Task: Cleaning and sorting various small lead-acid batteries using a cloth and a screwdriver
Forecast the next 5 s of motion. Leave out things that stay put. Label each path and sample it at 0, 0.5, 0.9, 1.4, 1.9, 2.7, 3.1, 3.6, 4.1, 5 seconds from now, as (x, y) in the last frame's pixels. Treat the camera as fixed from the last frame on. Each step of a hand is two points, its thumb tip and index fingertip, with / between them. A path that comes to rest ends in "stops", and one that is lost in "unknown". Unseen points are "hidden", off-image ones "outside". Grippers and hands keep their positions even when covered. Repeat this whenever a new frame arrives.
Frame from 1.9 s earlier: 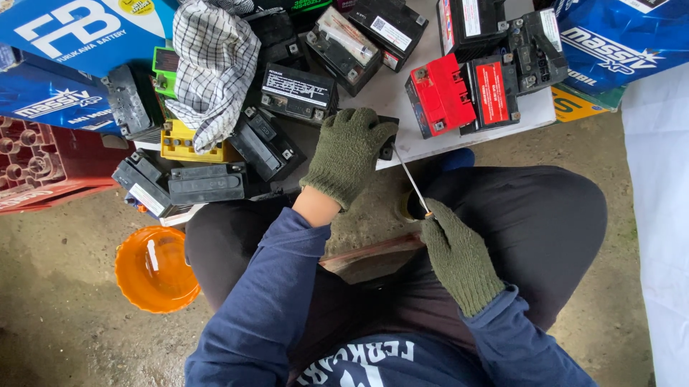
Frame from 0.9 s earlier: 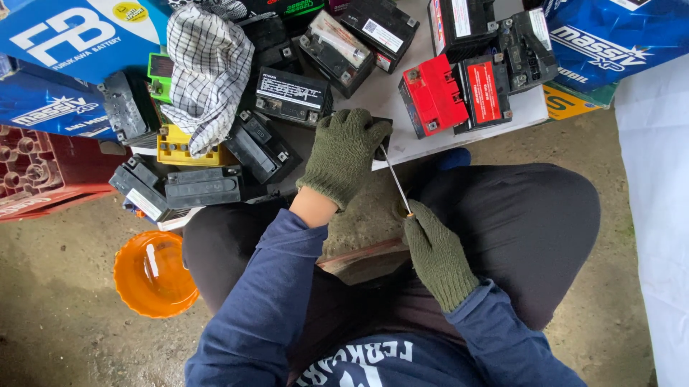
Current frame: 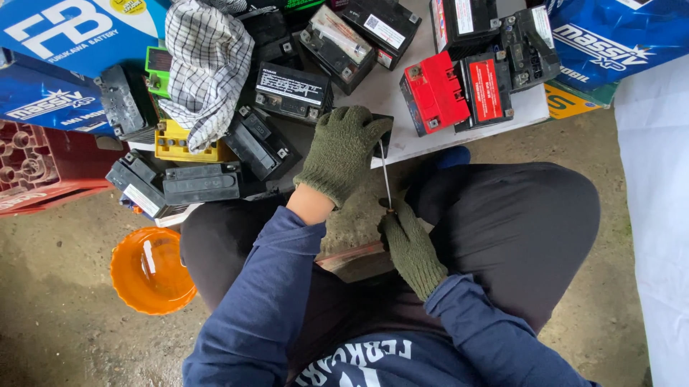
long screwdriver: (389, 195) (386, 195) (384, 194) (398, 195) (384, 192) (387, 199) (390, 195) (393, 191) stops
left hand: (389, 153)/(391, 119) (385, 150)/(389, 124) (391, 132)/(380, 104) (382, 135)/(387, 115) (378, 141)/(393, 119) (360, 133)/(379, 120) (342, 163)/(362, 109) (357, 151)/(361, 104) (351, 150)/(353, 124) (360, 148)/(358, 125)
right hand: (386, 223)/(379, 205) (383, 222)/(375, 205) (382, 220)/(373, 204) (398, 224)/(392, 203) (380, 218)/(372, 199) (388, 230)/(383, 205) (394, 225)/(394, 198) (398, 219)/(392, 198) (404, 213)/(398, 194) (384, 219)/(399, 192)

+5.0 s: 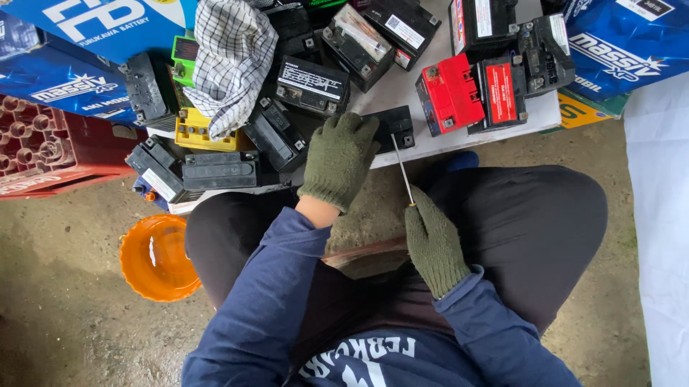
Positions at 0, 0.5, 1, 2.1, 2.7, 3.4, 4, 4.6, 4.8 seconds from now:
left hand: (376, 147)/(375, 124) (380, 138)/(378, 124) (379, 136)/(383, 122) (381, 134)/(384, 121) (384, 136)/(383, 122) (403, 136)/(399, 115) (399, 132)/(395, 119) (363, 140)/(368, 128) (367, 140)/(370, 128)
right hand: (394, 219)/(410, 193) (401, 214)/(396, 191) (399, 213)/(408, 182) (403, 202)/(396, 176) (404, 200)/(398, 175) (394, 216)/(391, 196) (390, 236)/(410, 194) (411, 223)/(410, 195) (409, 220)/(408, 192)

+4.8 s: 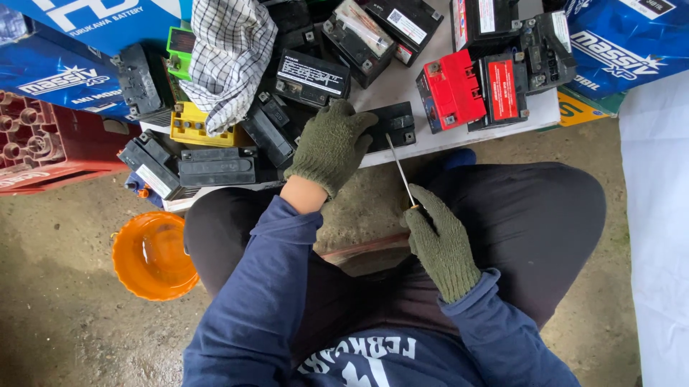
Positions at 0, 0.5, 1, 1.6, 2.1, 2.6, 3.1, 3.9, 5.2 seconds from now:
long screwdriver: (408, 190) (402, 189) (391, 189) (391, 189) (389, 188) (388, 188) (386, 188) (388, 188) (383, 191)
left hand: (367, 139)/(371, 126) (369, 138)/(371, 126) (368, 138)/(370, 122) (368, 140)/(370, 124) (368, 139)/(371, 122) (370, 138)/(369, 123) (371, 140)/(369, 128) (374, 138)/(370, 123) (352, 140)/(353, 126)
right hand: (409, 219)/(409, 191) (403, 215)/(399, 189) (391, 217)/(387, 190) (393, 215)/(388, 187) (387, 215)/(383, 186) (387, 218)/(384, 185) (385, 216)/(383, 182) (388, 217)/(385, 187) (385, 216)/(378, 190)

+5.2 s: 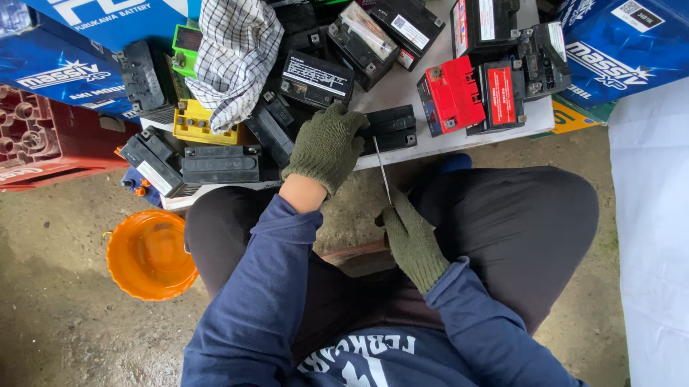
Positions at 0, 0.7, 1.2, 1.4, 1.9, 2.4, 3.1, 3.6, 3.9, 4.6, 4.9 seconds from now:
black battery cap strip: (388, 127) (388, 127) (388, 127) (388, 127) (388, 127) (388, 127) (394, 122) (382, 121) (381, 120) (371, 119) (366, 117)
left hand: (358, 140)/(359, 126) (358, 141)/(360, 125) (359, 139)/(362, 123) (358, 139)/(363, 123) (352, 139)/(361, 125) (358, 137)/(359, 124) (388, 134)/(382, 124) (383, 131)/(378, 119) (380, 131)/(375, 119) (372, 132)/(368, 118) (370, 131)/(362, 121)
right hand: (390, 216)/(383, 190) (387, 217)/(381, 190) (391, 211)/(397, 183) (383, 213)/(391, 186) (399, 211)/(407, 183) (388, 214)/(385, 183) (387, 212)/(385, 178) (390, 211)/(387, 182) (388, 212)/(388, 183) (392, 206)/(394, 183) (390, 203)/(397, 182)

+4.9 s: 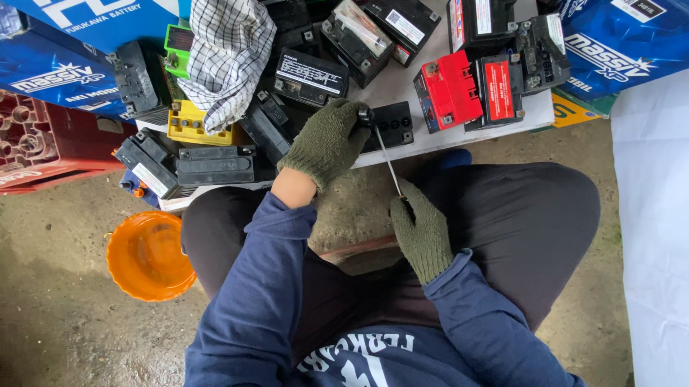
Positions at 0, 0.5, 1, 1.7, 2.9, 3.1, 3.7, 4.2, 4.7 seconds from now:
long screwdriver: (395, 182) (390, 185) (391, 186) (384, 187) (377, 186) (375, 187) stops
black battery cap strip: (364, 115) (383, 121) (383, 121) (383, 121) (383, 121) (383, 121) (383, 121) (385, 118) (367, 118)
left hand: (368, 130)/(360, 119) (345, 140)/(354, 115) (347, 133)/(353, 120) (344, 128)/(355, 121) (349, 124)/(356, 122) (349, 124)/(355, 123) (349, 126)/(356, 124) (371, 139)/(370, 119) (365, 131)/(361, 116)
right hand: (388, 202)/(395, 181) (381, 200)/(384, 184) (394, 212)/(395, 187) (389, 211)/(385, 186) (376, 214)/(372, 183) (376, 214)/(372, 185) (373, 209)/(367, 182) (368, 205)/(361, 197) (368, 208)/(362, 189)

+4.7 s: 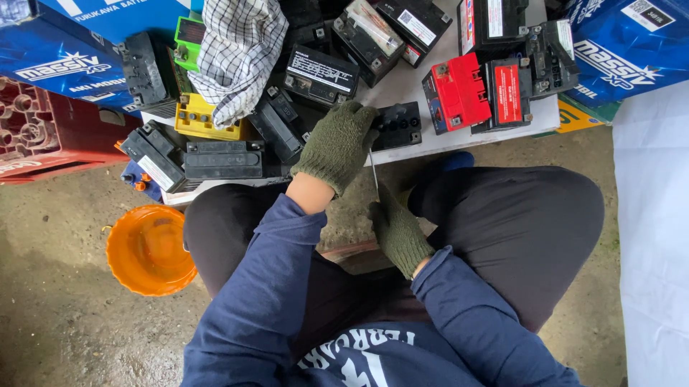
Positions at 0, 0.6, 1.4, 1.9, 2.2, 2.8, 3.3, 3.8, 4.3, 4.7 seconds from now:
long screwdriver: (377, 187) (380, 184) (393, 170) (383, 182) (384, 180) (386, 177) (386, 174) (403, 160) (411, 151) (431, 129)
black battery cap strip: (377, 119) (378, 116) (356, 112) (390, 122) (390, 122) (398, 121) (383, 119) (382, 114) (377, 114) (394, 122)
left hand: (374, 132)/(371, 118) (374, 136)/(367, 118) (365, 130)/(356, 123) (349, 124)/(358, 105) (358, 130)/(367, 110) (382, 134)/(380, 121) (380, 130)/(378, 116) (383, 128)/(373, 114) (380, 124)/(370, 118) (358, 138)/(364, 107)
right hand: (374, 209)/(368, 190) (380, 206)/(375, 180) (394, 195)/(396, 173) (384, 201)/(383, 178) (384, 197)/(380, 176) (388, 192)/(384, 171) (388, 189)/(384, 169) (402, 181)/(404, 162) (406, 172)/(410, 152) (433, 158)/(444, 134)

